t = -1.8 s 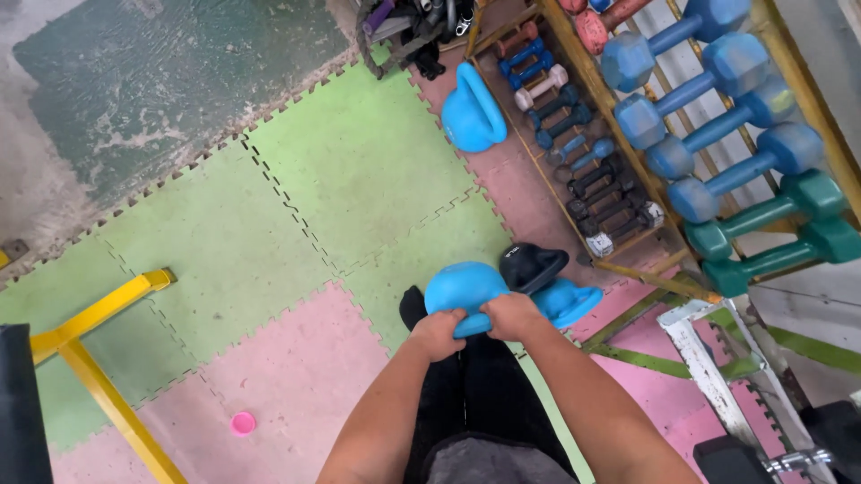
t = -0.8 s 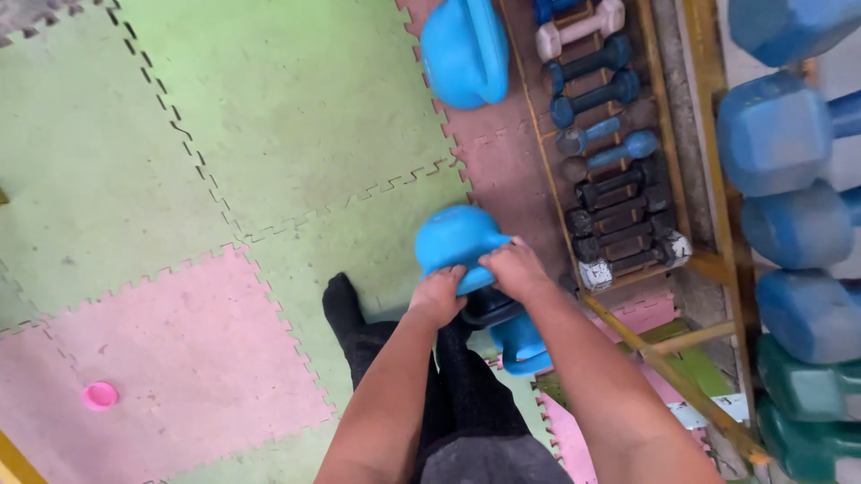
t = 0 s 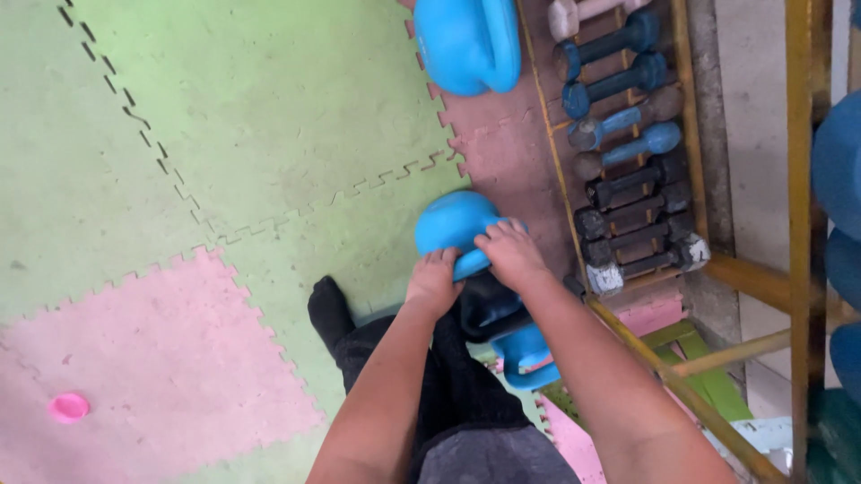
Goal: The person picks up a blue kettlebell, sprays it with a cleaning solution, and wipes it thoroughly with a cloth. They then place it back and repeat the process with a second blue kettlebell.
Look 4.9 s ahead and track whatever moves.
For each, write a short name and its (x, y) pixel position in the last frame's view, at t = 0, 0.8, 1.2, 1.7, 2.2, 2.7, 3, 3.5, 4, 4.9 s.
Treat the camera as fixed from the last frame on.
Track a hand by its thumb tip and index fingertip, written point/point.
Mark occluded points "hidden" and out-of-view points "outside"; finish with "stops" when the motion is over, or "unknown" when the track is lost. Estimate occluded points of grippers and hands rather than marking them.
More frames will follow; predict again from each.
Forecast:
large blue kettlebell: (465, 40) (465, 40) (465, 40) (465, 40) (465, 40) (465, 40) (470, 22) (409, 103) (299, 248) outside
left hand: (461, 286)/(456, 257) (368, 358)/(366, 290) (298, 353)/(287, 276) (337, 193)/(322, 118) (392, 139)/(393, 75) (419, 61)/(412, 8) (416, 53)/(407, 10) (326, 88)/(335, 31) (270, 353)/(258, 328) outside
right hand: (492, 261)/(482, 248) (387, 368)/(380, 318) (346, 356)/(349, 309) (435, 187)/(452, 149) (446, 151)/(462, 119) (500, 31)/outside (467, 20)/(497, 3) (395, 135)/(404, 99) (296, 333)/(288, 314) outside

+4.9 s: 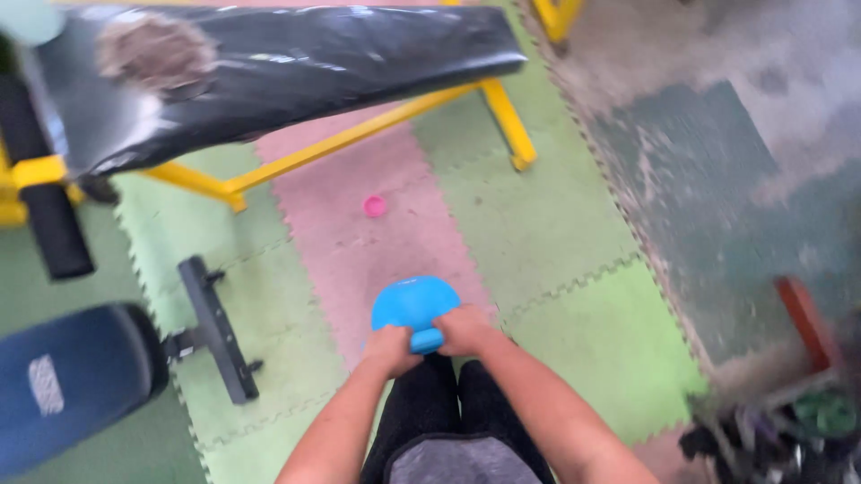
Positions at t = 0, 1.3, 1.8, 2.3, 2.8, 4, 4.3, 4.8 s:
large blue kettlebell: (416, 311) (167, 109) (83, 69) (82, 73) (48, 50) (116, 63) (113, 56) (108, 39)
spray bottle with blue and pink trigger: (30, 19) (30, 19) (30, 19) (30, 19) (30, 19) outside outside (71, 80)
left hand: (418, 358)/(411, 347) (73, 130)/(53, 122) outside outside outside outside outside outside
right hand: (445, 349)/(448, 339) (120, 100)/(116, 73) outside outside outside outside outside outside

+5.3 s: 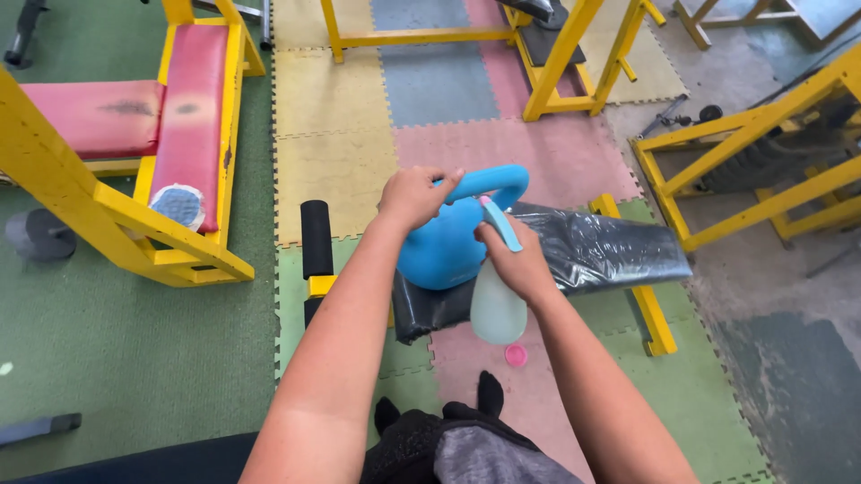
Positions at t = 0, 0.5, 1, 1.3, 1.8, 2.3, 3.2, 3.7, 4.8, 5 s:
large blue kettlebell: (448, 235) (447, 243) (458, 242) (459, 239) (451, 237) (408, 237) (399, 229) (397, 236) (487, 238) (489, 237)
spray bottle with blue and pink trigger: (499, 286) (525, 291) (506, 333) (541, 315) (520, 338) (492, 299) (518, 229) (502, 230) (474, 182) (469, 189)
left hand: (460, 168)/(452, 183) (462, 197)/(445, 191) (472, 201)/(454, 189) (472, 201)/(454, 186) (448, 186)/(437, 183) (373, 168)/(376, 182) (314, 157)/(329, 183) (345, 176)/(343, 188) (464, 220)/(454, 224) (465, 219)/(459, 227)
right hand: (480, 226)/(480, 231) (515, 235)/(510, 237) (474, 286)/(474, 280) (514, 266)/(515, 260) (484, 291)/(484, 279) (453, 259)/(455, 257) (477, 200)/(467, 210) (481, 208)/(468, 209) (455, 191)/(443, 179) (453, 211)/(435, 190)

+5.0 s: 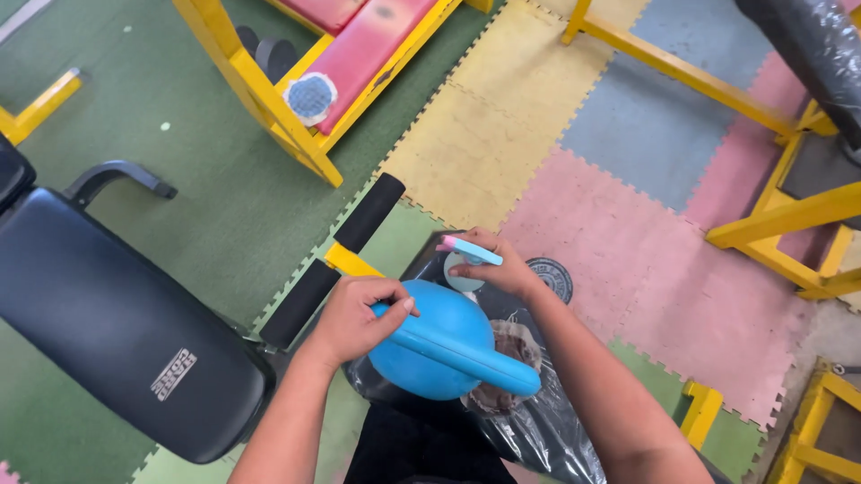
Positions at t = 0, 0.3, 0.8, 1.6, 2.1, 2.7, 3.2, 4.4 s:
large blue kettlebell: (435, 340) (428, 336) (414, 336) (394, 302) (397, 312) (425, 307) (400, 308) (376, 292)
spray bottle with blue and pink trigger: (465, 263) (464, 264) (477, 200) stops
brown-grey cleaning cloth: (506, 366) (506, 366) (483, 385) (447, 346) (410, 357) (394, 405) (447, 388) (499, 312)
left hand: (410, 307)/(407, 310) (405, 300)/(403, 306) (393, 281)/(393, 289) (388, 227)/(392, 234) (406, 233)/(405, 245) (402, 226)/(398, 241) (353, 197)/(400, 238) (352, 189)/(389, 208)
right hand: (454, 276)/(444, 244) (461, 293)/(458, 230) (503, 348)/(513, 322) (483, 335)/(500, 308) (453, 345)/(448, 290) (431, 405)/(408, 363) (501, 383)/(507, 320) (534, 317)/(543, 300)

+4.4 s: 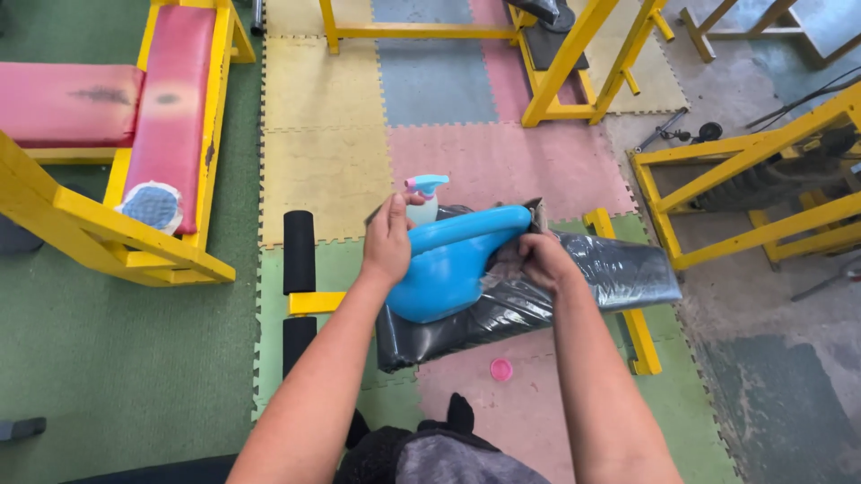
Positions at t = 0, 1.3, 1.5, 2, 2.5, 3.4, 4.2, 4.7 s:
large blue kettlebell: (444, 265) (401, 240) (402, 242) (415, 234) (437, 251) (423, 259) (435, 274) (439, 287)
brown-grey cleaning cloth: (522, 242) (494, 298) (527, 287) (442, 248) (459, 292) (472, 254) (555, 300) (481, 237)
left hand: (398, 194)/(418, 201) (406, 232)/(405, 219) (404, 233)/(403, 217) (411, 230)/(407, 219) (429, 248)/(424, 236) (430, 249)/(426, 233) (433, 256)/(426, 224) (407, 272)/(416, 252)
right hand: (521, 243)/(519, 230) (479, 317)/(469, 296) (524, 283)/(528, 263) (411, 265)/(433, 235) (485, 266)/(459, 256) (467, 265)/(472, 243) (555, 293)/(549, 276) (510, 227)/(494, 230)

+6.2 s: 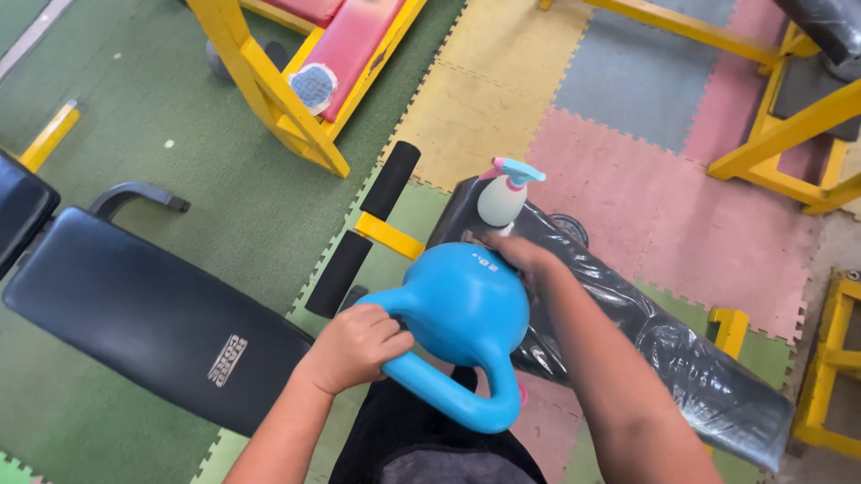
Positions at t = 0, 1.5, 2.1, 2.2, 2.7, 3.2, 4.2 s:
large blue kettlebell: (455, 320) (461, 302) (462, 293) (466, 302) (475, 283) (478, 266) (452, 295)
brown-grey cleaning cloth: (479, 238) (524, 252) (504, 253) (512, 250) (508, 279) (505, 307) hidden
left hand: (398, 349)/(400, 344) (387, 324)/(388, 314) (401, 317)/(401, 303) (404, 319)/(403, 304) (422, 286)/(421, 273) (466, 280)/(450, 252) (497, 277)/(493, 255)
right hand: (482, 239)/(475, 253) (533, 259)/(513, 259) (523, 271)/(508, 258) (527, 258)/(514, 252) (537, 279)/(518, 272) (532, 290)/(529, 272) (481, 260)/(491, 243)

